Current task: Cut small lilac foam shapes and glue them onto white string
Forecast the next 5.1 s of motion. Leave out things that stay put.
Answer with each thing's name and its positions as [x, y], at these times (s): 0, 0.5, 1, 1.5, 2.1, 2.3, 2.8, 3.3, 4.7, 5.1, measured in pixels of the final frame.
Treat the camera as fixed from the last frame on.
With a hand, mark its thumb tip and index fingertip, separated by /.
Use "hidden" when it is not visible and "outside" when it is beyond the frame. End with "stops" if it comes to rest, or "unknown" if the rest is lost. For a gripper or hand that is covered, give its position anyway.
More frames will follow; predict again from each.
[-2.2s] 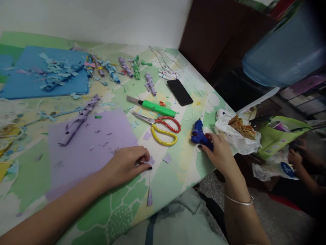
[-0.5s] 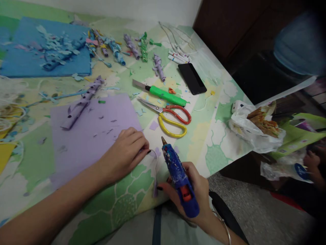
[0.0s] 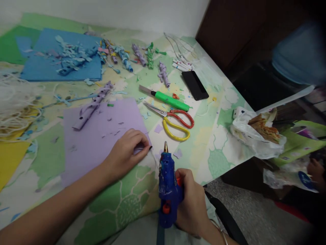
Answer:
blue hot glue gun: [168, 185] [180, 171] [189, 175] [186, 178] [183, 184] [181, 183] [180, 182] [181, 181] [183, 185] [181, 183]
white string with lilac tassel: [154, 158] [160, 158] [158, 157] [149, 143] stops
left hand: [148, 145]/[148, 149] [148, 139]/[146, 144] [144, 137]/[143, 141] [163, 189]/[182, 184] [162, 196]/[187, 192] [158, 191]/[186, 193] [158, 192]/[183, 191] [160, 190]/[185, 190] [159, 191]/[188, 190] [158, 188]/[185, 187]
right hand: [173, 191]/[173, 180] [177, 177]/[181, 167] [181, 179]/[185, 168] [184, 187]/[180, 175] [186, 193]/[181, 186] [186, 194]/[179, 184] [187, 195]/[177, 182] [185, 195]/[180, 188] [186, 197]/[183, 193] [185, 195]/[182, 194]

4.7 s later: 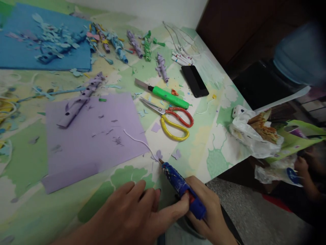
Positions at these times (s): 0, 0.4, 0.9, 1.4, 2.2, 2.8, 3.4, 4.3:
blue hot glue gun: [182, 189] [180, 187] [181, 183] [180, 183] [183, 186] [222, 197] [212, 147] [214, 148]
white string with lilac tassel: [145, 144] [145, 144] [145, 144] [146, 144] [146, 144] [159, 155] [137, 140] [164, 156]
small lilac foam butterfly: [157, 155] [157, 155] [157, 155] [157, 155] [157, 155] [157, 155] [175, 156] [162, 144]
left hand: [157, 198]/[188, 196] [156, 196]/[185, 194] [151, 194]/[166, 180] [146, 162]/[153, 152] [145, 163]/[153, 153] [152, 155]/[158, 148] [172, 155]/[174, 155] [161, 149]/[162, 150]
right hand: [185, 202]/[182, 198] [184, 199]/[181, 199] [182, 193]/[183, 197] [180, 192]/[183, 197] [184, 195]/[186, 202] [206, 192]/[205, 187] [217, 158]/[224, 147] [159, 167]/[166, 163]

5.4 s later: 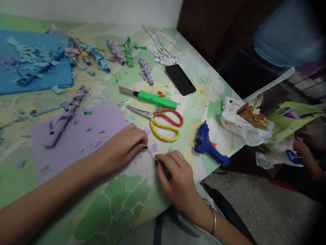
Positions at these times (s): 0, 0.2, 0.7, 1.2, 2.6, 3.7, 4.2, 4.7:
blue hot glue gun: [207, 143] [207, 143] [207, 143] [207, 143] [207, 143] [205, 143] [218, 167] [208, 176]
white string with lilac tassel: [151, 153] [153, 148] [152, 147] [153, 150] [143, 169] [150, 168] [147, 168] [140, 161]
small lilac foam butterfly: [152, 148] [152, 148] [152, 148] [152, 148] [154, 171] [147, 166] [146, 168] [145, 168]
left hand: [146, 144]/[144, 148] [151, 139]/[148, 142] [148, 139]/[148, 142] [150, 140]/[153, 147] [143, 174]/[155, 174] [141, 166]/[147, 168] [140, 164]/[144, 166] [138, 168]/[145, 160]
right hand: [160, 163]/[154, 160] [159, 160]/[154, 158] [158, 160]/[153, 156] [159, 161]/[153, 157] [166, 181]/[158, 179] [206, 152]/[209, 144] [214, 182]/[206, 171] [185, 183]/[190, 178]

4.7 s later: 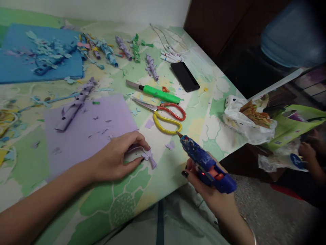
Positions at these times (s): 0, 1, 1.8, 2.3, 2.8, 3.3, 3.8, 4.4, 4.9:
blue hot glue gun: [208, 165] [174, 150] [216, 166] [219, 168] [198, 165] [218, 169] [203, 175] [193, 174] [192, 176]
white string with lilac tassel: [143, 150] [147, 155] [146, 153] [140, 143] stops
left hand: [140, 156]/[148, 148] [145, 155]/[141, 156] [137, 143]/[135, 148] [133, 142]/[136, 133] [142, 142]/[150, 135] [171, 146]/[168, 146] [163, 158]/[168, 154] [173, 197]/[187, 181] [183, 205]/[204, 190]
right hand: [184, 171]/[189, 167] [159, 160]/[165, 154] [195, 170]/[197, 166] [199, 173]/[200, 170] [189, 172]/[193, 174] [204, 173]/[208, 179] [196, 180]/[198, 182] [190, 180]/[192, 181] [191, 183]/[191, 183]

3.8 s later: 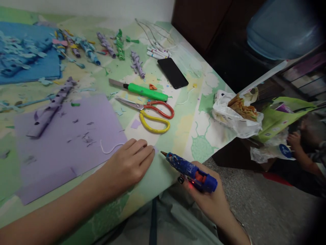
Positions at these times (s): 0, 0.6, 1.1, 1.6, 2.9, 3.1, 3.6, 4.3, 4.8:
blue hot glue gun: [191, 173] [180, 173] [179, 175] [188, 176] [174, 176] stops
left hand: [149, 159]/[155, 154] [155, 200]/[171, 182] [164, 209]/[187, 190] [149, 155]/[151, 149] [151, 208]/[172, 189] [150, 207]/[169, 186] [148, 202]/[171, 183] [148, 203]/[173, 183] [146, 179]/[152, 165]
right hand: [184, 179]/[186, 180] [177, 179]/[179, 180] [179, 182]/[178, 182] [181, 181]/[182, 182] [181, 188]/[172, 176] [181, 188]/[171, 177] [182, 188]/[172, 178] [181, 188]/[173, 179] [179, 184]/[176, 183]

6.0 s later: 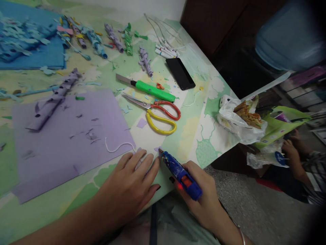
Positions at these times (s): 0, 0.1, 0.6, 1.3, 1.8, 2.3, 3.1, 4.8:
blue hot glue gun: [180, 175] [181, 175] [182, 179] [182, 180] [180, 176] [179, 178] [203, 142] [199, 141]
left hand: [157, 181]/[159, 161] [157, 181]/[159, 161] [157, 179]/[159, 159] [156, 180]/[159, 160] [156, 180]/[159, 159] [156, 180]/[159, 160] [154, 147]/[156, 149] unknown
right hand: [181, 181]/[180, 181] [180, 182]/[180, 182] [181, 183]/[182, 183] [181, 184]/[182, 183] [179, 181]/[179, 180] [180, 183]/[179, 182] [207, 152]/[210, 138] [145, 171]/[148, 170]

